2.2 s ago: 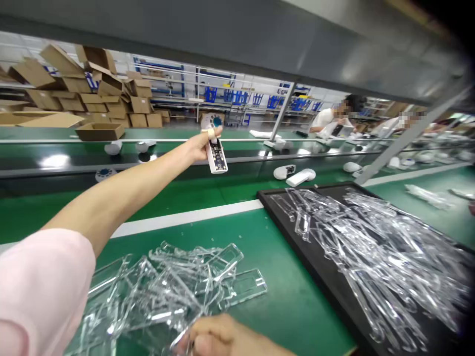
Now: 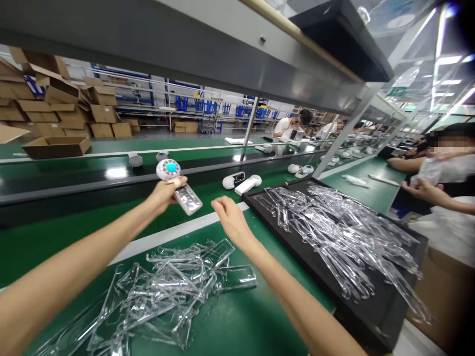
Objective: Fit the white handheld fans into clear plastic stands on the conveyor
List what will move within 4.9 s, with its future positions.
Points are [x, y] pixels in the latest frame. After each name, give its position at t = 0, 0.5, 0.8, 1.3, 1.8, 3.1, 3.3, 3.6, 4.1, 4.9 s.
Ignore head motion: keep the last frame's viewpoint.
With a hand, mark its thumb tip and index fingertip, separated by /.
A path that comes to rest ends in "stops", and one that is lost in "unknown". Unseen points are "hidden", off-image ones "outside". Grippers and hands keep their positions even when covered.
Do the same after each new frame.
white handheld fan: [178, 185] outside outside outside outside outside outside outside outside hidden
white handheld fan: [234, 180] [234, 180] [234, 176] [233, 165] [186, 188] [166, 183] [173, 189] [163, 184] outside outside
white handheld fan: [248, 184] [248, 184] [248, 184] [248, 184] [248, 184] [248, 184] [248, 184] [248, 184] [248, 184] [153, 197]
clear plastic cover: [188, 199] outside outside outside outside outside outside outside outside hidden
clear plastic cover: hidden [218, 248] [227, 249] [242, 196] [190, 200] [190, 197] [200, 198] [187, 194] [1, 226] [1, 226]
left hand: [187, 181]/[182, 183] [183, 177]/[174, 177] unknown
right hand: [216, 204]/[214, 213] [229, 262]/[212, 253] [238, 265]/[223, 251] [239, 213]/[233, 195] [193, 211]/[195, 193] [200, 201]/[199, 184] [223, 178]/[207, 190] [207, 176]/[196, 193] [205, 251]/[201, 255] [221, 230]/[213, 227]

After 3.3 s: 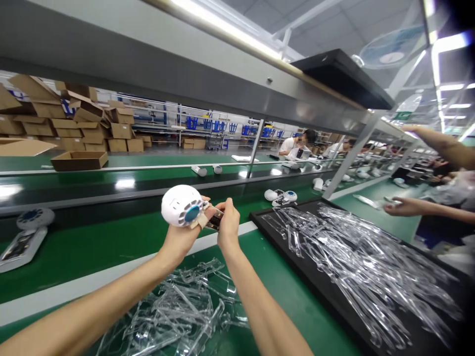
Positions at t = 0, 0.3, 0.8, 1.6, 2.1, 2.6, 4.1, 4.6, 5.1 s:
white handheld fan: [193, 211] [180, 203] [43, 229] [43, 229] [43, 229] [43, 229] hidden hidden hidden
white handheld fan: [257, 204] [257, 204] [257, 204] [168, 214] [168, 218] [184, 215] [151, 208] [116, 209] [116, 209]
white handheld fan: [273, 195] [273, 195] [273, 195] [273, 195] [273, 195] [273, 195] [273, 195] [221, 206] [200, 206]
clear plastic cover: [214, 219] [200, 214] [46, 237] [46, 237] [46, 237] [46, 237] hidden hidden hidden
clear plastic cover: hidden hidden hidden hidden [186, 256] [198, 218] [150, 221] [114, 217] [114, 217]
clear plastic cover: hidden hidden hidden hidden hidden hidden [221, 267] [230, 249] [203, 215]
left hand: [213, 208]/[207, 202] [200, 199]/[195, 197] [167, 209]/[157, 195] [187, 194]/[181, 187] [172, 186]/[177, 188] [179, 182]/[182, 184] [169, 202]/[157, 202] [212, 207]/[203, 207] [198, 179]/[190, 183]
right hand: [232, 197]/[216, 209] [216, 194]/[204, 211] [210, 274]/[207, 278] [228, 251]/[221, 248] [190, 260]/[188, 255] [198, 221]/[202, 204] [224, 249]/[225, 248] [238, 252]/[228, 243] [199, 222]/[205, 203]

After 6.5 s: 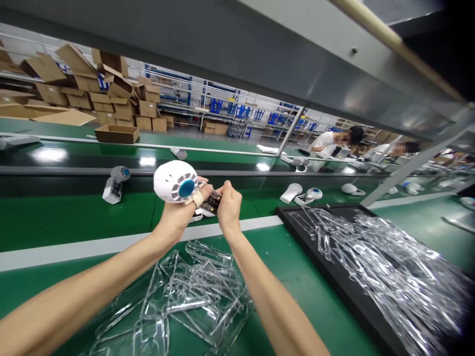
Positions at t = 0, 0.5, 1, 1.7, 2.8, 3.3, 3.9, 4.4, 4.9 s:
white handheld fan: [187, 191] [132, 176] [69, 190] [69, 190] [69, 190] [69, 190] [69, 190] [69, 190] hidden
white handheld fan: [280, 206] [280, 206] [256, 201] [215, 192] [202, 186] [122, 191] stops
white handheld fan: [291, 193] [291, 193] [291, 193] [291, 193] [291, 193] [291, 193] [238, 172] hidden hidden
clear plastic cover: [210, 203] [147, 201] [65, 199] [65, 199] [65, 199] [65, 199] [65, 199] hidden hidden
clear plastic cover: hidden [195, 248] [245, 222] [215, 203] [206, 202] [123, 199] stops
clear plastic cover: hidden hidden hidden hidden hidden [238, 230] [309, 219] [222, 187] [218, 192]
left hand: [216, 186]/[207, 182] [158, 183]/[146, 176] unknown
right hand: [227, 180]/[212, 196] [196, 260]/[199, 257] [241, 215]/[237, 222] [211, 212]/[218, 194] [219, 210]/[218, 217] [229, 248]/[211, 233] [254, 216]/[243, 213] [203, 194]/[209, 174] [209, 202]/[211, 176]

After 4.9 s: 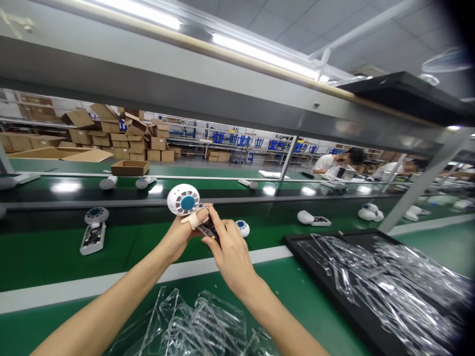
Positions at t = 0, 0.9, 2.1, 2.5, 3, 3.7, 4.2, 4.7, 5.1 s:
white handheld fan: [194, 212] [146, 216] [91, 221] [91, 221] [91, 221] [91, 221] hidden hidden hidden
white handheld fan: [240, 229] [240, 229] [147, 251] [187, 224] [201, 226] [202, 227] [204, 241] [156, 231] [133, 226]
white handheld fan: [313, 219] [313, 219] [313, 219] [313, 219] [313, 219] [313, 219] [313, 219] [313, 219] [261, 228]
clear plastic cover: [208, 227] [144, 228] [89, 230] [89, 230] [89, 230] [89, 230] hidden hidden hidden
clear plastic cover: hidden [209, 302] [224, 262] [204, 234] [208, 235] [217, 241] [226, 243] [167, 237] [131, 233]
clear plastic cover: hidden hidden hidden hidden hidden hidden hidden [270, 339] [273, 279]
left hand: [208, 209]/[210, 206] [159, 214]/[147, 207] [177, 250]/[179, 237] [194, 192]/[188, 197] [211, 199]/[203, 201] [219, 218]/[220, 219] [232, 238]/[222, 226] unknown
right hand: [208, 233]/[210, 208] [218, 306]/[216, 296] [224, 276]/[222, 262] [200, 244]/[206, 222] [209, 241]/[213, 219] [214, 244]/[214, 218] [253, 214]/[238, 235] outside/[265, 311] [284, 296]/[273, 273]

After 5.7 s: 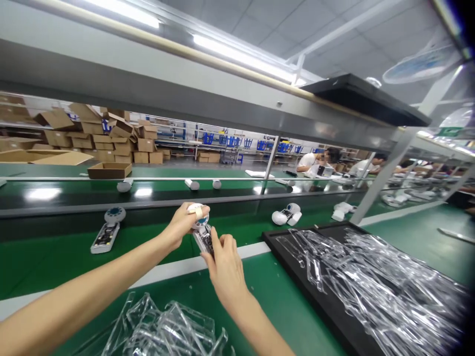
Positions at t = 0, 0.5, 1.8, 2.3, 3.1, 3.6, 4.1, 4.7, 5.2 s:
white handheld fan: [202, 228] [200, 231] hidden [111, 227] stops
white handheld fan: [282, 217] [282, 217] [282, 217] [261, 216] [242, 198] [194, 210] [61, 226] [46, 196] hidden
clear plastic cover: [205, 239] [209, 243] hidden [111, 235] stops
bunch of clear plastic covers: hidden hidden [300, 238] [302, 241] [308, 237] [234, 271] [224, 281] stops
clear plastic cover: hidden hidden hidden hidden hidden hidden [175, 288] [171, 280] [139, 227]
right hand: [208, 248]/[211, 228] [212, 255]/[212, 230] [293, 240]/[315, 228] [297, 249]/[313, 238] [312, 246]/[314, 237] [245, 282]/[245, 263] [183, 277]/[193, 269] [194, 280]/[174, 277] [165, 242]/[172, 218]

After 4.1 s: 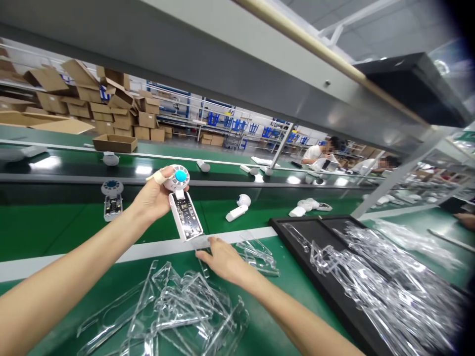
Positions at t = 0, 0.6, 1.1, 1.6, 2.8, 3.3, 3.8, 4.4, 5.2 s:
white handheld fan: [183, 202] [151, 180] [154, 182] [157, 183] [167, 183] [119, 195] stops
white handheld fan: [238, 208] [238, 208] [238, 208] [238, 208] [238, 208] [238, 208] [141, 220] [109, 236] [189, 210]
clear plastic cover: [203, 261] [198, 254] [185, 205] [169, 208] [176, 199] [119, 203] stops
clear plastic cover: hidden hidden hidden hidden hidden [251, 250] [263, 255] [275, 278] [204, 216]
left hand: [177, 170]/[175, 170] [165, 168]/[165, 169] [171, 167]/[174, 167] [181, 171]/[180, 166] [172, 183]/[165, 185] [167, 193]/[159, 191] [178, 220]/[173, 215] [143, 243]/[152, 232] [192, 180]/[185, 176]
right hand: [201, 251]/[208, 245] [211, 254]/[192, 250] [189, 219]/[194, 197] [184, 224]/[194, 197] [218, 216]/[216, 227] [252, 254]/[254, 257] [268, 254]/[259, 245] [293, 292]/[287, 289] [202, 225]/[208, 207]

